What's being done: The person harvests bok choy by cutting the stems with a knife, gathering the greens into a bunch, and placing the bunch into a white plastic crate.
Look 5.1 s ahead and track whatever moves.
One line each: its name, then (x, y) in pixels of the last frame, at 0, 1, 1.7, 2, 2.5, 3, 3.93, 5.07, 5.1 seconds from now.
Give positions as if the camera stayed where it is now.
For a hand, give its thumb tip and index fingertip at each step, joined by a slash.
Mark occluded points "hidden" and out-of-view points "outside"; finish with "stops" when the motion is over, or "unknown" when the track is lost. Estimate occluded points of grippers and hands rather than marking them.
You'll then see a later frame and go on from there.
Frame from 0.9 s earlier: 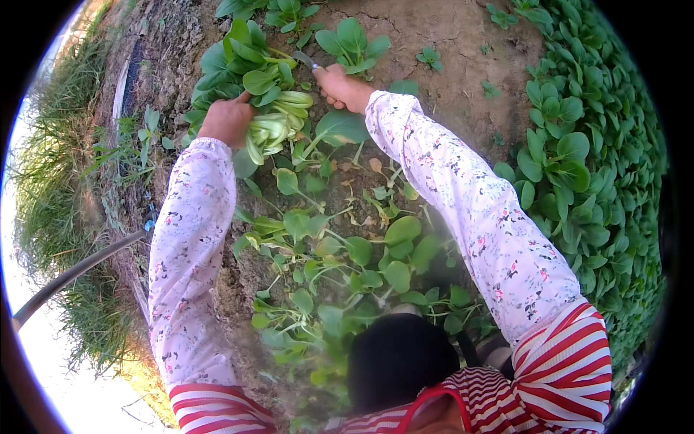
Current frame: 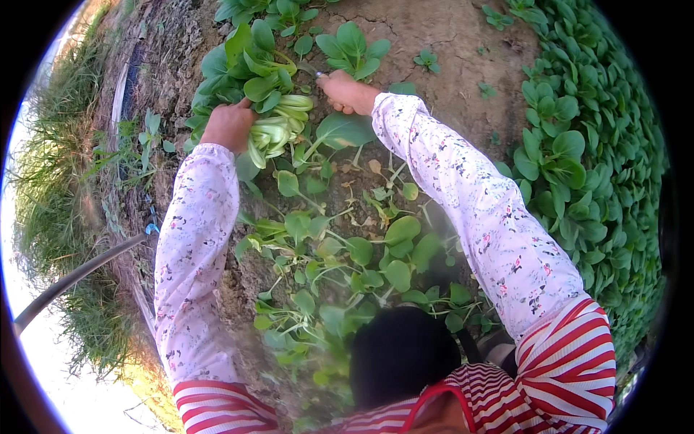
bunch of bok choy: (256, 104) (250, 112) (243, 122) (238, 114) (241, 115) (238, 115) (241, 139) (539, 130) (549, 135)
small curved knife: (312, 72) (318, 87) (272, 57) (268, 77) (293, 78) (292, 76) (358, 108) (562, 368) (553, 373)
left hand: (239, 133)/(248, 126) (238, 142)/(248, 134) (234, 162)/(239, 147) (219, 141)/(230, 121) (230, 145)/(238, 130) (228, 146)/(237, 135) (241, 168)/(243, 160) (486, 198)/(502, 172) (495, 199)/(512, 174)
right hand: (315, 78)/(326, 94) (316, 96)/(333, 112) (268, 73)/(277, 72) (270, 87)/(277, 80) (287, 85)/(302, 87) (284, 79)/(307, 95) (370, 132)/(378, 146) (556, 377)/(552, 384) (545, 385)/(541, 393)

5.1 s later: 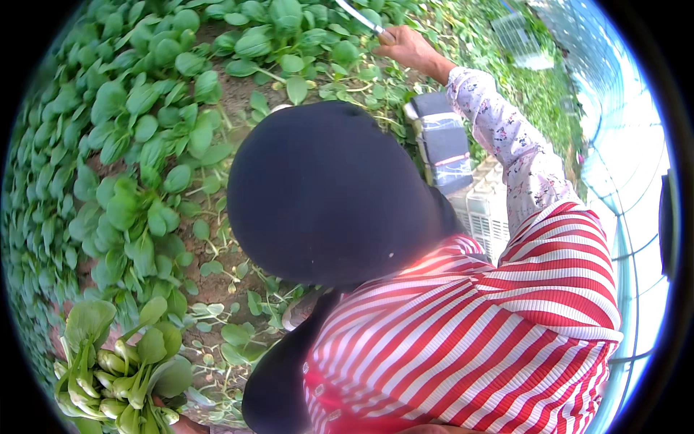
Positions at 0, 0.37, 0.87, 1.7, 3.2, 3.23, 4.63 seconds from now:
bunch of bok choy: (119, 369) (130, 333) (224, 361) (404, 333) (410, 334) (414, 340) (421, 303)
small curved knife: (365, 21) hidden hidden (255, 148) (422, 127) stops
left hand: (168, 356)/(150, 359) (168, 352)/(151, 354) (251, 364)/(234, 371) (405, 367)/(388, 386) (432, 332)/(411, 342) (434, 335)/(412, 345) (443, 320)/(423, 329)
right hand: (373, 51)/(390, 49) (425, 88)/(425, 86) (467, 21)/(468, 19) (287, 133)/(272, 131) outside outside (460, 272)/outside

